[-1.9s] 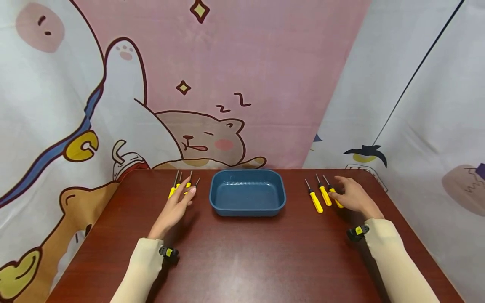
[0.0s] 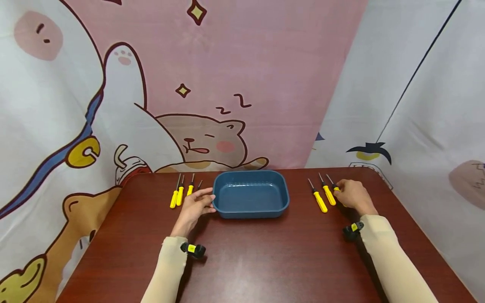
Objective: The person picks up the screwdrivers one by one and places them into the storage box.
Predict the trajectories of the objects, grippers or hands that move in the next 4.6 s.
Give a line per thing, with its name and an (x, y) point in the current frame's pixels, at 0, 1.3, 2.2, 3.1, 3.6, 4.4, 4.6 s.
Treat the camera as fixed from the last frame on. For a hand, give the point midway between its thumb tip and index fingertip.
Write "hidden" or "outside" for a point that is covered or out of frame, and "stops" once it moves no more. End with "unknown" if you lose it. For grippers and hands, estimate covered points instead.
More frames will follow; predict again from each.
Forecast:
yellow-handled screwdriver: (336, 189) (334, 184) (324, 179) (310, 176) (301, 176) (283, 179) (279, 179)
right hand: (343, 190) (341, 185) (332, 180) (317, 178) (307, 177) (290, 179) (285, 179)

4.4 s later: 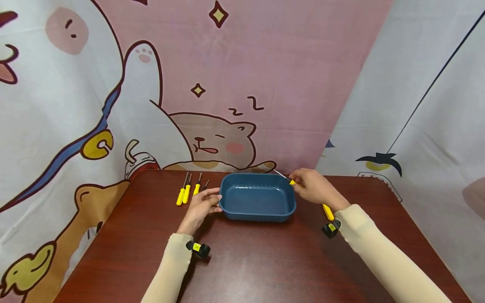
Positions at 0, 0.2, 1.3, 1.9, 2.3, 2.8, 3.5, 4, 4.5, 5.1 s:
yellow-handled screwdriver: (292, 183) (287, 183) (268, 179) (259, 181) (254, 182) (250, 184) (247, 188) stops
right hand: (298, 183) (293, 183) (271, 180) (262, 181) (258, 183) (254, 186) stops

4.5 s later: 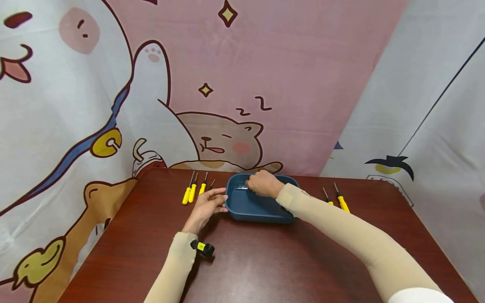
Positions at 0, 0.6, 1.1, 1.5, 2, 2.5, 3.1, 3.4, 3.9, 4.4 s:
right hand: (257, 188) (257, 186) (255, 188) (252, 190) (256, 185) (264, 177) (283, 170) (292, 167) (308, 167) (323, 171)

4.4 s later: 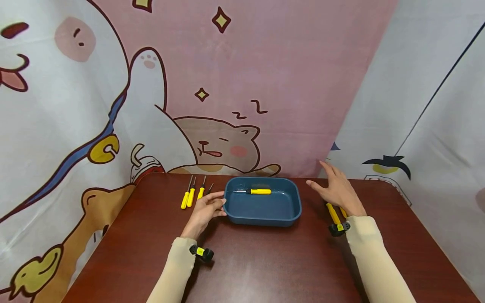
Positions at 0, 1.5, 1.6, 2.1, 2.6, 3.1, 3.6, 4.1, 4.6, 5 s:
yellow-handled screwdriver: (343, 210) (343, 210) (343, 210) (338, 199) (340, 198) (340, 197) (338, 195) (339, 192) (336, 188) (331, 188)
right hand: (320, 172) (343, 198) (344, 199) (344, 202) (346, 202) (345, 200) (344, 197) (343, 194) (340, 191) (336, 189)

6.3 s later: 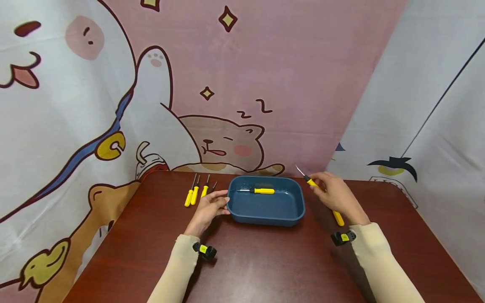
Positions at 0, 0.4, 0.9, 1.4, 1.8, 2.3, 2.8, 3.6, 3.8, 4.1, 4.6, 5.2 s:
yellow-handled screwdriver: (311, 182) (302, 182) (294, 182) (286, 184) (279, 186) (270, 190) (263, 191) (255, 192) stops
right hand: (317, 184) (309, 184) (300, 185) (290, 185) (285, 188) (275, 192) (267, 193) (259, 194) stops

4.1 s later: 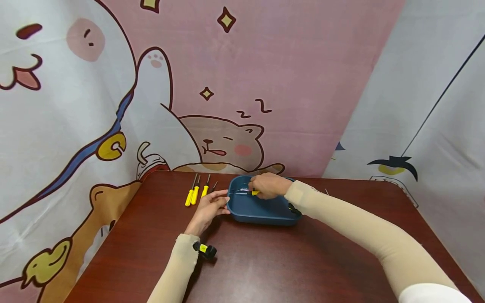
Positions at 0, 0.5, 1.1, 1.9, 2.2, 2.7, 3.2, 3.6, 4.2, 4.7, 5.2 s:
right hand: (259, 195) (260, 196) (258, 196) (254, 188) (258, 184) (267, 175) (281, 174) (297, 176) (315, 179) (327, 187) (335, 198)

